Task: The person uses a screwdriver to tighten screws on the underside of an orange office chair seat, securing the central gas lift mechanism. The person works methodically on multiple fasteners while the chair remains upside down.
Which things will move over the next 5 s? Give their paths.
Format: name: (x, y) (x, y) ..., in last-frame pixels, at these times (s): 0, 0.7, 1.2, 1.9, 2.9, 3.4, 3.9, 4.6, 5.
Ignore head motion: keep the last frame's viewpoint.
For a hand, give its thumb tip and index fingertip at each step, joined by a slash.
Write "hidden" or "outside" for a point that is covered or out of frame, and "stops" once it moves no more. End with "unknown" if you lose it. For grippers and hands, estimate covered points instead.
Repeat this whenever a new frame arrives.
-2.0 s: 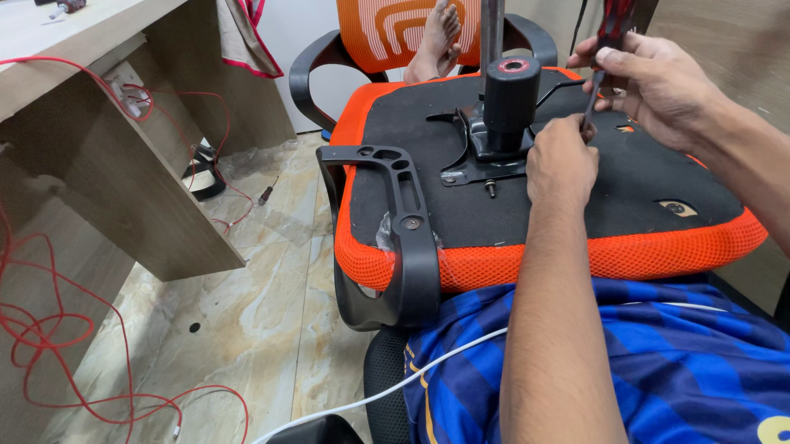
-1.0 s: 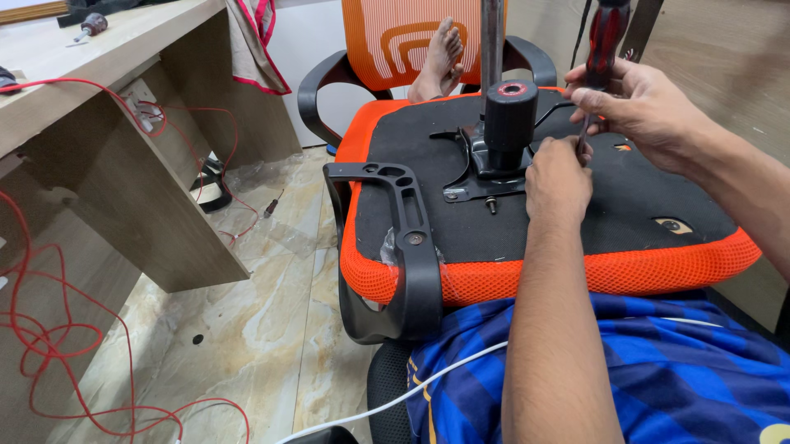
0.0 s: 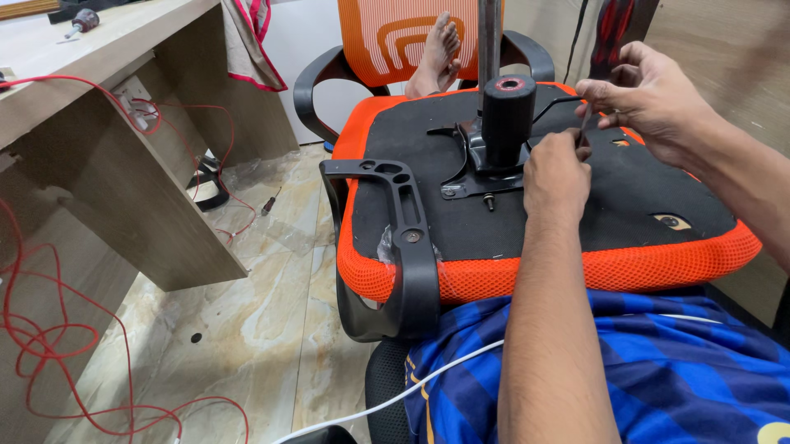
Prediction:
red and black screwdriver: (601, 64) (601, 65) (591, 64) (604, 66) (580, 67) (582, 65) (584, 66) (602, 66) (591, 66)
right hand: (587, 83)/(595, 68) (584, 91)/(600, 69) (585, 89)/(590, 73) (587, 81)/(594, 75) (578, 89)/(563, 82) (589, 88)/(579, 68) (588, 86)/(569, 79) (594, 81)/(598, 72) (590, 84)/(582, 77)

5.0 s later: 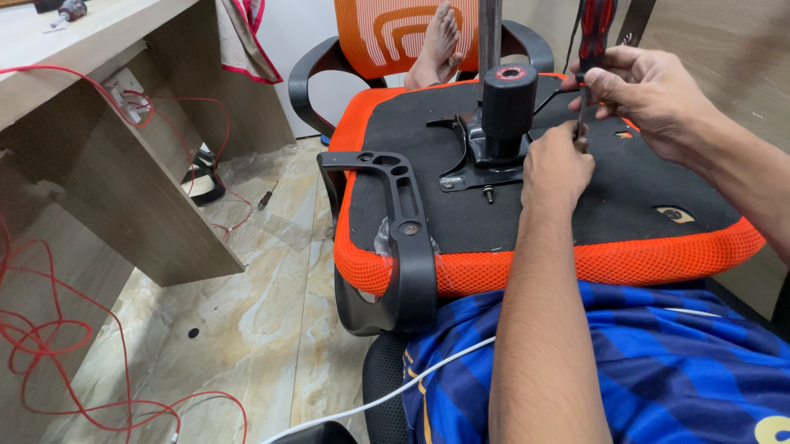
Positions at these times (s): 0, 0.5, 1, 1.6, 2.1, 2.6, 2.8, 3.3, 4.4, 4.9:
red and black screwdriver: (591, 57) (592, 57) (591, 58) (587, 61) (572, 63) (593, 56) (611, 59) (616, 59) (604, 58) (606, 60)
right hand: (590, 75)/(581, 68) (598, 78)/(581, 70) (591, 77)/(573, 71) (580, 92)/(585, 74) (578, 88)/(568, 75) (598, 75)/(587, 65) (588, 79)/(600, 56) (596, 74)/(604, 58) (584, 81)/(574, 75) (587, 87)/(588, 71)

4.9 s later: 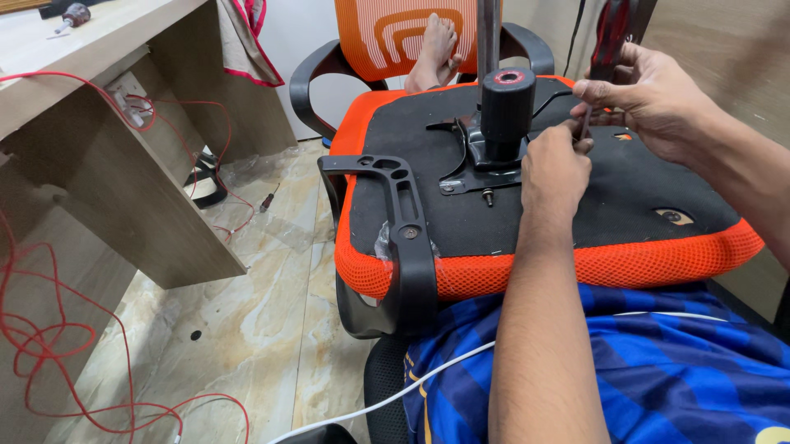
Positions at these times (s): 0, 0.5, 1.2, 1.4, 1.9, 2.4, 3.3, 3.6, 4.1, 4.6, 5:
red and black screwdriver: (602, 62) (583, 62) (587, 64) (584, 65) (578, 68) (573, 68) (578, 68) (577, 66) (579, 67) (570, 69) (570, 69)
left hand: (585, 146)/(585, 134) (585, 146)/(578, 131) (586, 146)/(577, 141) (586, 144)/(577, 137) (584, 151)/(578, 140) (587, 161)/(579, 138) (580, 146)/(572, 136) (575, 149)/(580, 136) (579, 152)/(577, 147) (577, 148)/(574, 146) (577, 158)/(572, 139)
right hand: (583, 88)/(585, 72) (581, 86)/(581, 73) (574, 97)/(580, 75) (571, 98)/(571, 80) (570, 100)/(567, 82) (576, 94)/(565, 79) (564, 96)/(570, 75) (579, 97)/(571, 81) (574, 106)/(562, 92) (572, 109)/(573, 103) (573, 112)/(569, 109)

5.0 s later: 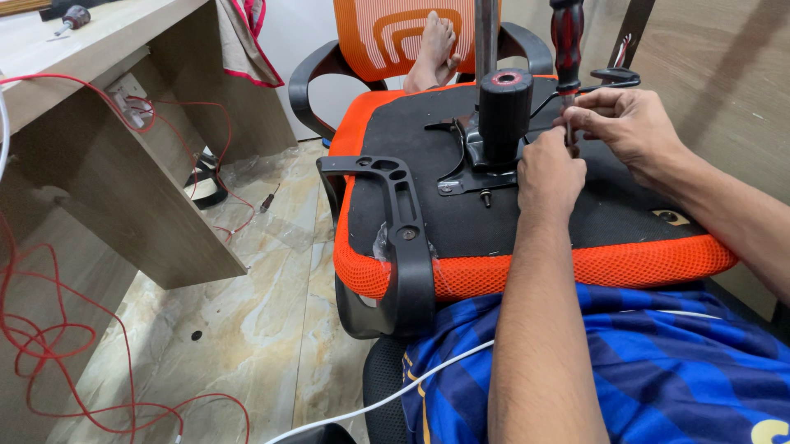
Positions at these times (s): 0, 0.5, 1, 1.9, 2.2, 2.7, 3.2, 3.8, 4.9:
red and black screwdriver: (568, 70) (587, 66) (585, 68) (600, 70) (588, 69) (590, 68) (574, 72) (570, 75) (594, 68)
left hand: (575, 159)/(570, 140) (578, 153)/(576, 130) (580, 146)/(580, 139) (582, 152)/(584, 129) (579, 144)/(578, 133) (578, 143)/(582, 137) (574, 146)/(578, 139) stops
right hand: (571, 113)/(567, 110) (586, 88)/(591, 73) (597, 88)/(581, 77) (580, 93)/(589, 72) (587, 88)/(583, 75) (593, 86)/(579, 79) (595, 86)/(573, 78) (575, 94)/(562, 84) (599, 83)/(584, 81)

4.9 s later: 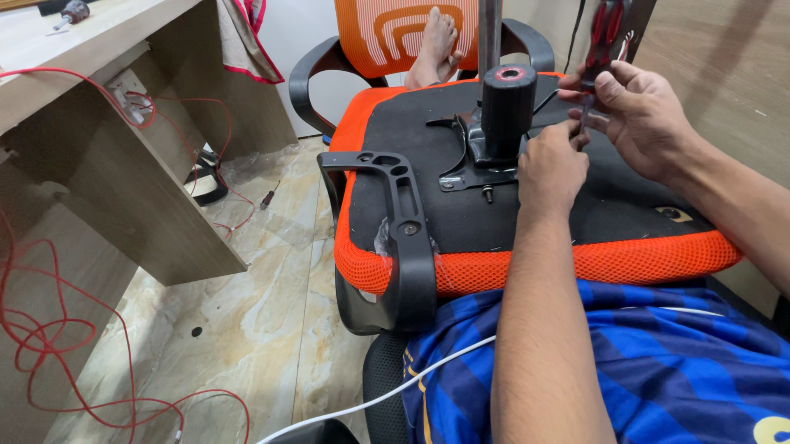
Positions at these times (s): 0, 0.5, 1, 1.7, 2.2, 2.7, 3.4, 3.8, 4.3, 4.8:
left hand: (580, 147)/(583, 133) (583, 137)/(584, 129) (586, 129)/(585, 125) (588, 139)/(588, 127) (585, 133)/(584, 124) stops

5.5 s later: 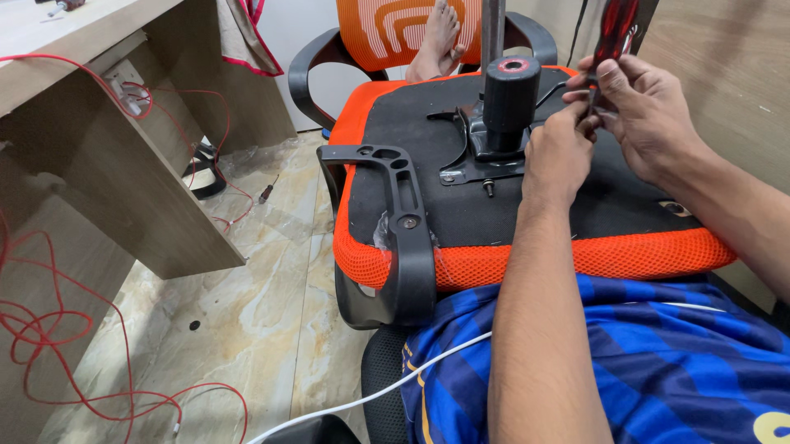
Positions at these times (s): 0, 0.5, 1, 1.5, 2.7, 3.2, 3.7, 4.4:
red and black screwdriver: (605, 54) (709, 79) (738, 82) (735, 83) (736, 87) (730, 89) (718, 88) (724, 91)
left hand: (593, 121)/(595, 102) (654, 167)/(656, 154) (661, 177)/(677, 168) (646, 185)/(686, 164) (697, 192)/(683, 175) (694, 183)/(695, 169) (700, 188)/(686, 172) (704, 188)/(692, 172)
right hand: (609, 63)/(589, 68) (733, 60)/(695, 64) (771, 67)/(720, 69) (771, 67)/(722, 68) (751, 33)/(723, 56) (780, 32)/(725, 85) (733, 71)/(737, 51) (756, 84)/(721, 81)

